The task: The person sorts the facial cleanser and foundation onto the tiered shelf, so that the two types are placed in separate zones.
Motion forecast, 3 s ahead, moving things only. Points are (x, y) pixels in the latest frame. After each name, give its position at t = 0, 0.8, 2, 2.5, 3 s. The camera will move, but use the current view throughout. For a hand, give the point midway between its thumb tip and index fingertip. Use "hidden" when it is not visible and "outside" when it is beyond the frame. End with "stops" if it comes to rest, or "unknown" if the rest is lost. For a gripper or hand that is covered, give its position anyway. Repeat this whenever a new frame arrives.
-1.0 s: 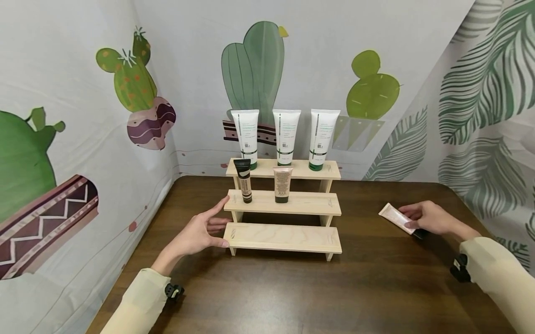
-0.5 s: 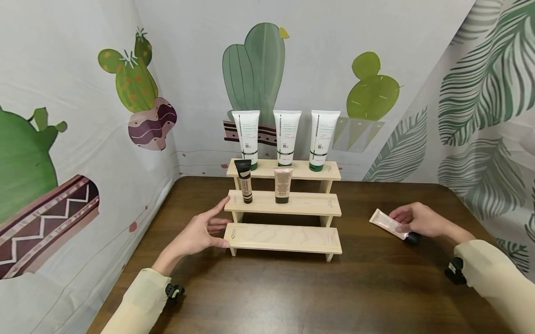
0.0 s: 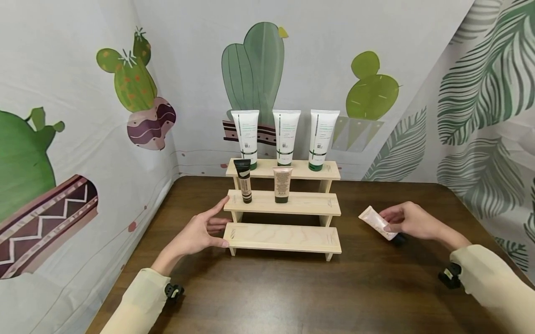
pink foundation tube with black cap: (381, 225) (371, 225) (344, 197) (327, 187) (319, 186)
right hand: (384, 225) (374, 222) (348, 195) (332, 184) (324, 183)

